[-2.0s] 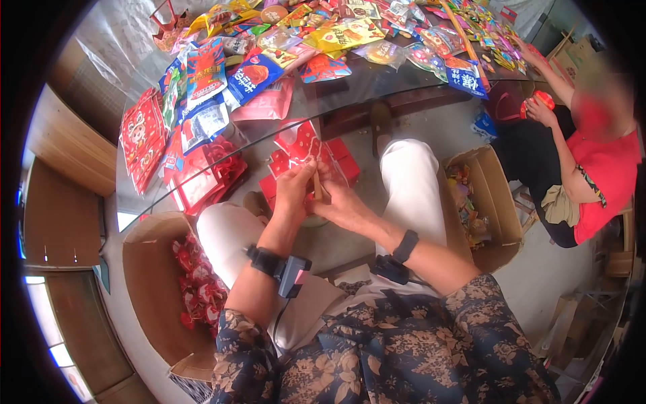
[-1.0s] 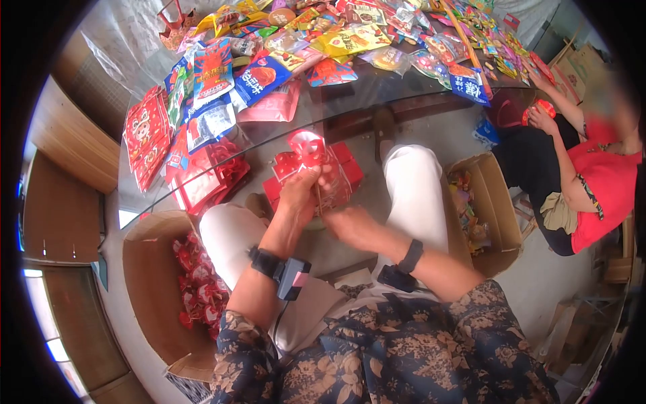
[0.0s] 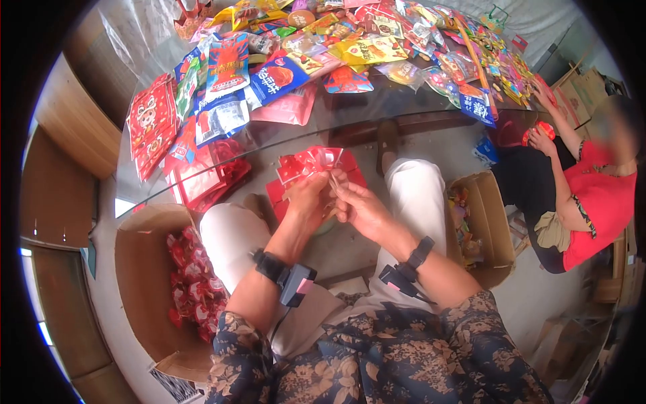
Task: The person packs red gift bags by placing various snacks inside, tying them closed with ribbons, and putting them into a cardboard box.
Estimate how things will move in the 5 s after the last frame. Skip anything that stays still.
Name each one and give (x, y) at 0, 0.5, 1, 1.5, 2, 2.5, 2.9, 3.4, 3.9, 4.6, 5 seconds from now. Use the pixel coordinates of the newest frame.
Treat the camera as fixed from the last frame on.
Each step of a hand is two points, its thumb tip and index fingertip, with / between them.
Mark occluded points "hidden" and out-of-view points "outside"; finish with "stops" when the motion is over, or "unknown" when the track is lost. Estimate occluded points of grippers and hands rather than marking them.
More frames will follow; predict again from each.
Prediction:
filled red gift bag with gold ribbon: (317, 187) (324, 194) (324, 195) (332, 191) (335, 186) (335, 189) stops
left hand: (323, 171)/(336, 171) (329, 180)/(334, 180) (318, 179)/(329, 179) (322, 171)/(321, 167) (320, 159)/(323, 158) (318, 157)/(324, 154) (320, 158)/(323, 155) (322, 159)/(323, 157) (327, 161)/(325, 155) (325, 163)/(324, 160) (329, 165)/(329, 163)
right hand: (340, 186)/(334, 193) (335, 213)/(338, 216) (345, 202)/(347, 210) (339, 179)/(337, 180) (339, 155)/(335, 156) (346, 152)/(337, 153) (342, 156)/(333, 157) (343, 155)/(343, 154) (335, 161)/(334, 161) stops

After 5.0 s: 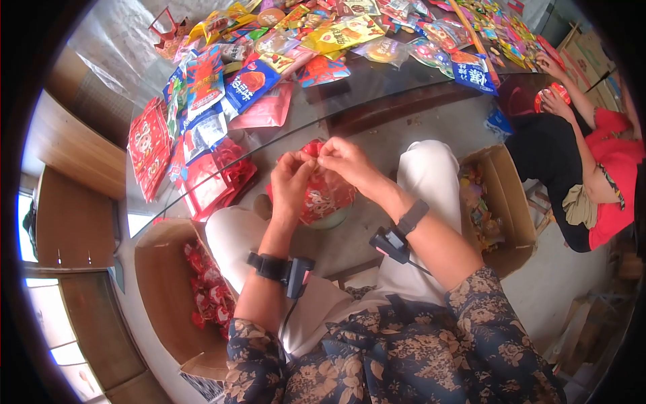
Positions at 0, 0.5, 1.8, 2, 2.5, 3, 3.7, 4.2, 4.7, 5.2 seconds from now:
left hand: (312, 162)/(312, 160) (319, 177)/(321, 172) (306, 164)/(309, 167) (293, 160)/(295, 163) stops
right hand: (320, 159)/(321, 159) (328, 164)/(331, 161) (319, 170)/(323, 167) (321, 173)/(327, 171) (333, 162)/(340, 162) (318, 166)/(325, 170) (322, 167)/(323, 174) (326, 167)/(327, 171) (323, 175)/(324, 168) (324, 176)/(328, 174)

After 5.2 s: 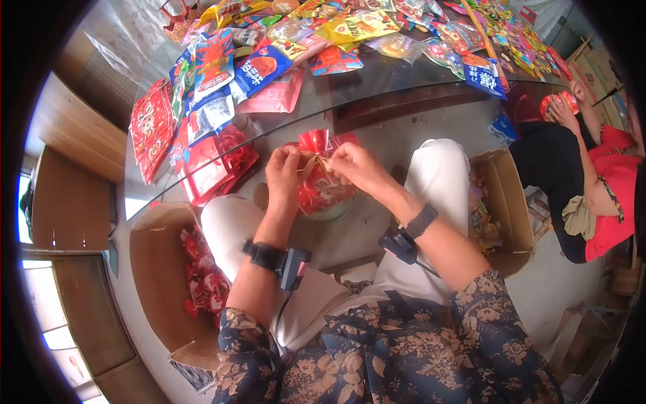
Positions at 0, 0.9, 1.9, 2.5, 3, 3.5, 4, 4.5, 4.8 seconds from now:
left hand: (295, 147)/(301, 151) (291, 149)/(297, 154) (326, 167)/(324, 165) (320, 164)/(321, 159) (329, 169)/(324, 161) (325, 167)/(323, 162) (329, 176)/(327, 162) (320, 161)/(314, 160) (321, 170)/(312, 176)
right hand: (331, 166)/(334, 164) (333, 163)/(335, 164) (335, 173)/(335, 173) (341, 171)/(341, 172) (339, 177)/(338, 178) (344, 174)/(343, 177) (341, 157)/(344, 157) (347, 154)/(352, 153) (338, 166)/(340, 167)

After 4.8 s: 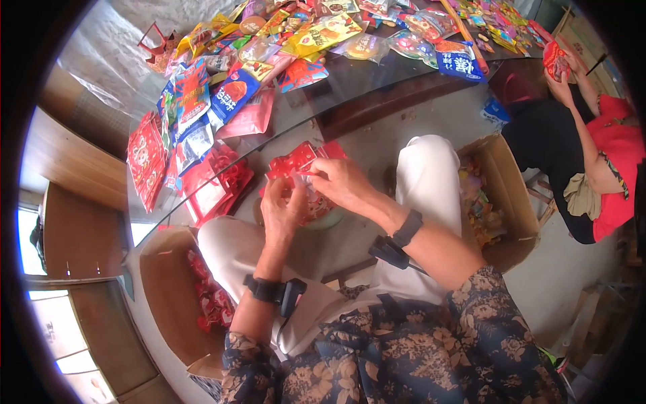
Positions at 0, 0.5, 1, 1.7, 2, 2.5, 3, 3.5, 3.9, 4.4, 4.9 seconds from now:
filled red gift bag with gold ribbon: (309, 197) (315, 195) (305, 186) (158, 294) (173, 320) (176, 328) (176, 292) (186, 258) stops
left hand: (299, 185)/(293, 191) (284, 200)/(276, 184) (289, 194)/(283, 184) (148, 298)/(146, 296) (166, 321)/(164, 322) (171, 327)/(170, 328) (171, 293)/(173, 292) (197, 276)/(196, 274) (200, 263)/(197, 257) (195, 255)/(193, 250) (194, 264)/(194, 259)
right hand: (313, 179)/(317, 179) (318, 173)/(319, 174) (313, 151)/(314, 159) (316, 170)/(316, 175) (321, 175)/(321, 180) (322, 188)/(325, 193) (327, 191)/(329, 196) (319, 199)/(321, 203) stops

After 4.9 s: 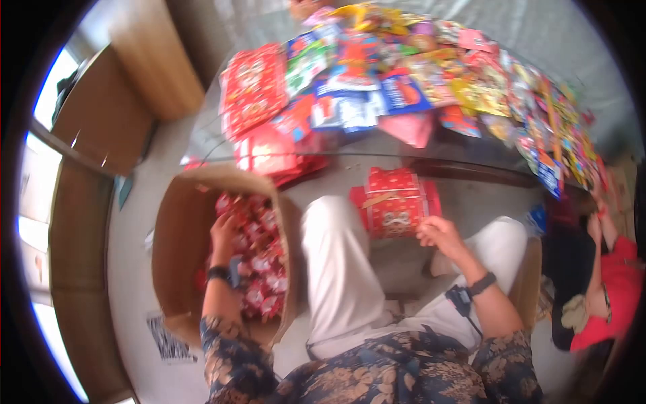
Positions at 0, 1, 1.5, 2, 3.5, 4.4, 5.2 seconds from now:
left hand: (233, 217)/(233, 213) (438, 172)/(442, 175) (424, 228)/(429, 218) (412, 233)/(417, 227) (412, 239)/(409, 236) (403, 239)/(406, 234) (410, 239)/(409, 235)
right hand: (423, 226)/(419, 230) (437, 201)/(434, 201) (421, 242)/(422, 230) (421, 243)/(419, 235) (415, 240)/(410, 238) (407, 239)/(403, 234) (410, 240)/(406, 235)

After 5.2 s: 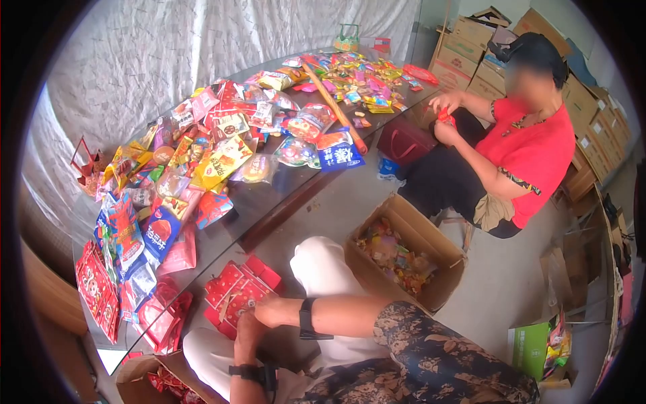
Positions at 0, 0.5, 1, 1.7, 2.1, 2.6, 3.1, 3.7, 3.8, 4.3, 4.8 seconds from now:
left hand: (268, 316)/(266, 313) (268, 315)/(266, 311) (267, 318)/(265, 314) (266, 319)/(263, 316) (266, 320)/(265, 317) (266, 320)/(267, 316) (270, 336)/(268, 326) (274, 340)/(272, 329) (271, 339)/(270, 329) (244, 326)/(241, 319) (235, 306)/(237, 292)

